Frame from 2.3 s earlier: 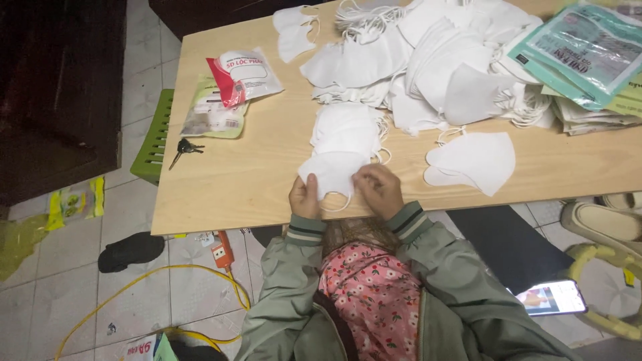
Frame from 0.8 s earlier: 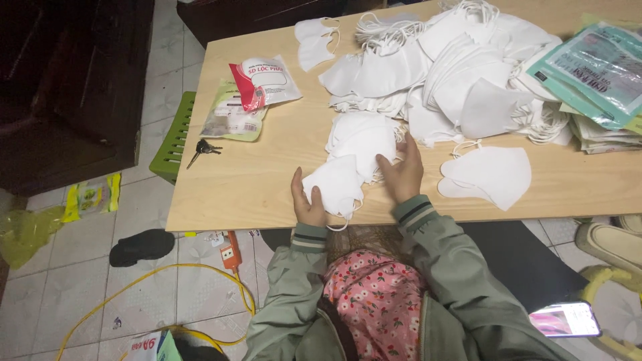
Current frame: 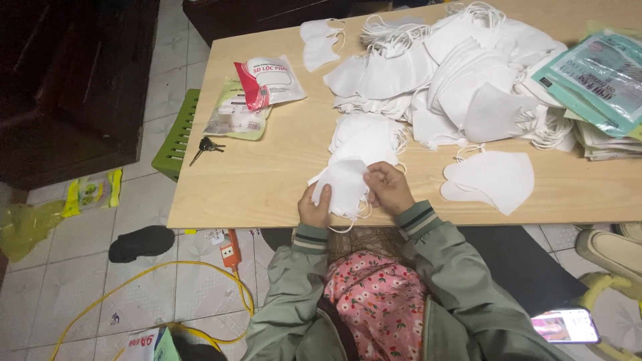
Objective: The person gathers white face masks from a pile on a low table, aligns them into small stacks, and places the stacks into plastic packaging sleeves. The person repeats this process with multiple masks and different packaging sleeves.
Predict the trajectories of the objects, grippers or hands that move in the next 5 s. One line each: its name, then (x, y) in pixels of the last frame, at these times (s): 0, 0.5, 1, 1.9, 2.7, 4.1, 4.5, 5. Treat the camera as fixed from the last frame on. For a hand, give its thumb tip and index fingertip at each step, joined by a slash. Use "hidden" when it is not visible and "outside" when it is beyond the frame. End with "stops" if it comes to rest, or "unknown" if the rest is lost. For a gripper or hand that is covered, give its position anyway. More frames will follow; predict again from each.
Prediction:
left hand: (328, 186)/(326, 180) (324, 187)/(309, 175) (321, 188)/(322, 183) (313, 184)/(321, 181) (319, 188)/(311, 177) (308, 186)/(324, 182) (319, 189)/(316, 180) (317, 189)/(315, 180)
right hand: (366, 177)/(367, 172) (384, 160)/(391, 148) (381, 160)/(391, 150) (403, 149)/(405, 149) (377, 154)/(382, 150) (402, 146)/(404, 143) (373, 156)/(377, 149) (369, 146)/(367, 141)

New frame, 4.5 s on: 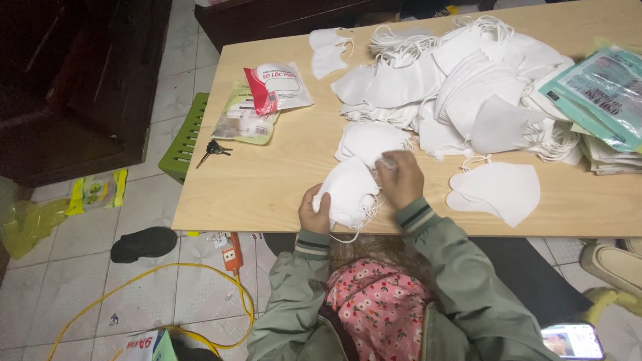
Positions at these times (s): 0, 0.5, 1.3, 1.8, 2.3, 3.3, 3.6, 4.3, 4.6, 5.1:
stack of white face masks: (347, 195) (345, 192) (344, 196) (347, 202) (350, 197) (350, 191) (351, 196) (350, 193) (347, 194) (341, 182)
left hand: (325, 194)/(322, 185) (323, 194)/(322, 185) (311, 191)/(323, 185) (314, 191)/(327, 187) (327, 193)/(325, 186) (326, 192)/(329, 187) (331, 196)/(324, 183) (331, 192)/(332, 186) (333, 195)/(329, 188) (325, 188)/(322, 177)
right hand: (379, 163)/(384, 156) (376, 153)/(373, 148) (351, 201)/(345, 198) (373, 181)/(362, 182) (365, 166)/(366, 159) (352, 212)/(350, 204) (374, 159)/(373, 146) (383, 149)/(381, 144) (349, 188)/(347, 184) (369, 146)/(370, 148)

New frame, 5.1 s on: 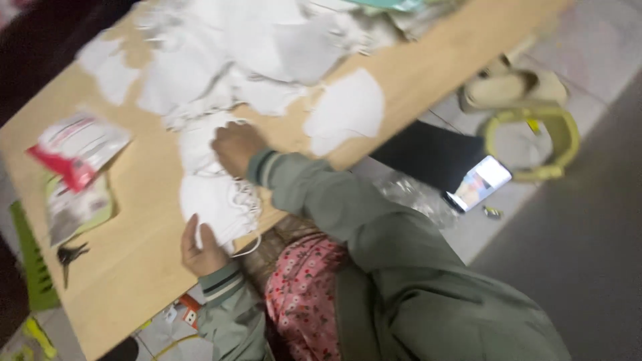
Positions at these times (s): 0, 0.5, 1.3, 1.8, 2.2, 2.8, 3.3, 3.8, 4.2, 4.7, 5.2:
stack of white face masks: (216, 208) (222, 197) (260, 222) (232, 205) (201, 216) (209, 208) (212, 205) (205, 205) (201, 206) stops
left hand: (203, 225)/(192, 218) (210, 222)/(197, 220) (242, 219)/(243, 208) (229, 289)/(211, 226) (227, 230)/(174, 221) (225, 216)/(183, 214) (198, 204)/(196, 207) (183, 216)/(186, 202) (181, 220)/(186, 203) (177, 221)/(187, 206) (174, 218)/(185, 202)
right hand: (217, 153)/(220, 153) (240, 206)/(233, 199) (268, 212)/(255, 147) (249, 197)/(251, 182) (233, 228)/(203, 186) (232, 213)/(216, 195) (215, 183)/(200, 172) (219, 187)/(210, 181) (215, 188)/(192, 156) (212, 183)/(190, 159) (229, 210)/(194, 187)

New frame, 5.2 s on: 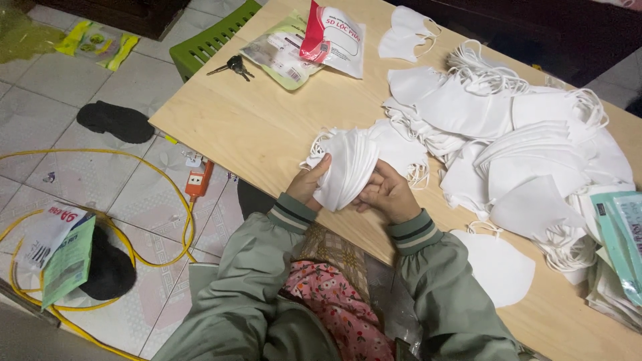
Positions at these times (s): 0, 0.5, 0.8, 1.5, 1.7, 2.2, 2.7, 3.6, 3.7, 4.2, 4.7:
stack of white face masks: (347, 167) (348, 168) (347, 167) (350, 169) (350, 170) (350, 171) (350, 174) (350, 174) (350, 174) (350, 176) (353, 180)
left hand: (332, 152)/(345, 153) (330, 154)/(343, 154) (331, 152)/(344, 154) (332, 156)/(344, 156) (333, 156)/(344, 154) (335, 157)/(345, 155) (335, 159)/(343, 154) (338, 159)/(343, 156) (337, 160)/(343, 156) (340, 159)/(344, 157) (344, 164)/(347, 159)
right hand: (359, 197)/(364, 156) (358, 197)/(362, 159) (358, 194)/(365, 154) (373, 175)/(387, 145) (381, 170)/(376, 157) (381, 172)/(398, 140) (385, 170)/(386, 148) (387, 168)/(381, 151) (387, 168)/(381, 152) (388, 169)/(397, 144) (393, 164)/(381, 160)

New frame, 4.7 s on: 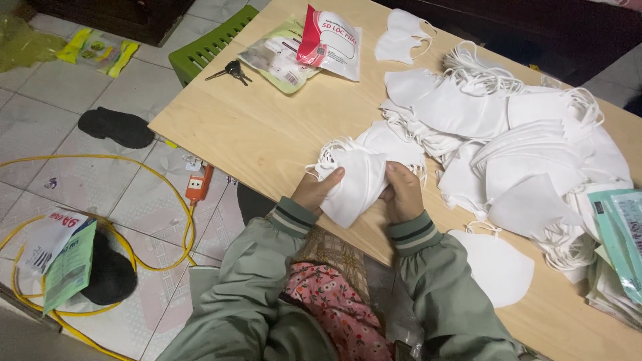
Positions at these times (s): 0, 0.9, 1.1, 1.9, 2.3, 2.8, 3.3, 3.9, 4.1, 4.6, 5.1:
stack of white face masks: (352, 183) (350, 181) (349, 181) (355, 181) (330, 163) (332, 163) (290, 165) (331, 199) (399, 197) (356, 193) (355, 193)
teal plastic packaging sleeve: (618, 240) (618, 240) (618, 240) (618, 240) (618, 240) outside (538, 119) (321, 147) (320, 153) (311, 164) (312, 166)
left hand: (343, 166)/(345, 161) (340, 163)/(343, 161) (339, 164)/(343, 160) (357, 182)/(353, 169) (329, 163)/(327, 155) (325, 167)/(334, 162) (282, 166)/(296, 155) (330, 205)/(323, 192) (330, 181)/(325, 165) (339, 191)/(338, 181) (336, 193)/(344, 178)
right hand: (391, 166)/(380, 162) (387, 169)/(380, 156) (386, 167)/(383, 150) (383, 172)/(402, 140) (421, 189)/(426, 180) (621, 250)/(638, 242) (535, 177)/(523, 170) (333, 203)/(356, 181) (400, 193)/(412, 181) (358, 189)/(367, 181) (355, 192)/(364, 185)

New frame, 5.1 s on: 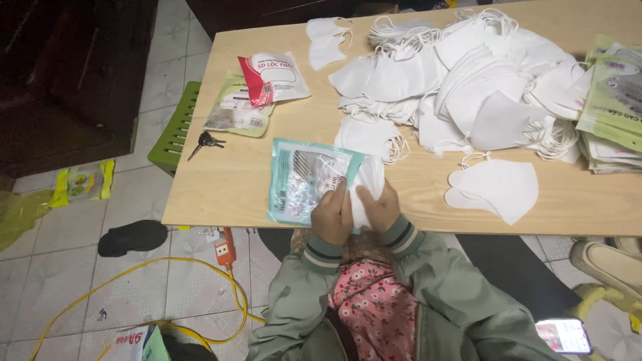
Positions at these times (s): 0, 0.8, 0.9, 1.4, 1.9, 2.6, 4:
stack of white face masks: (361, 187) (341, 234) (337, 229) (281, 107) stops
teal plastic packaging sleeve: (314, 183) (343, 231) (339, 227) (281, 106) stops
small stack of white face masks: hidden hidden hidden hidden (365, 143) (324, 186) (324, 179)
left hand: (345, 195)/(345, 179) (324, 235)/(325, 223) (322, 228)/(322, 218) (290, 157)/(270, 156) (335, 182)/(333, 176) (307, 188)/(287, 176) (301, 185)/(307, 174)
right hand: (360, 186)/(365, 175) (347, 200)/(346, 178) (353, 201)/(349, 176) (370, 171)/(366, 162) (371, 165)/(372, 162) (366, 160)/(365, 144) (361, 147)/(347, 143)

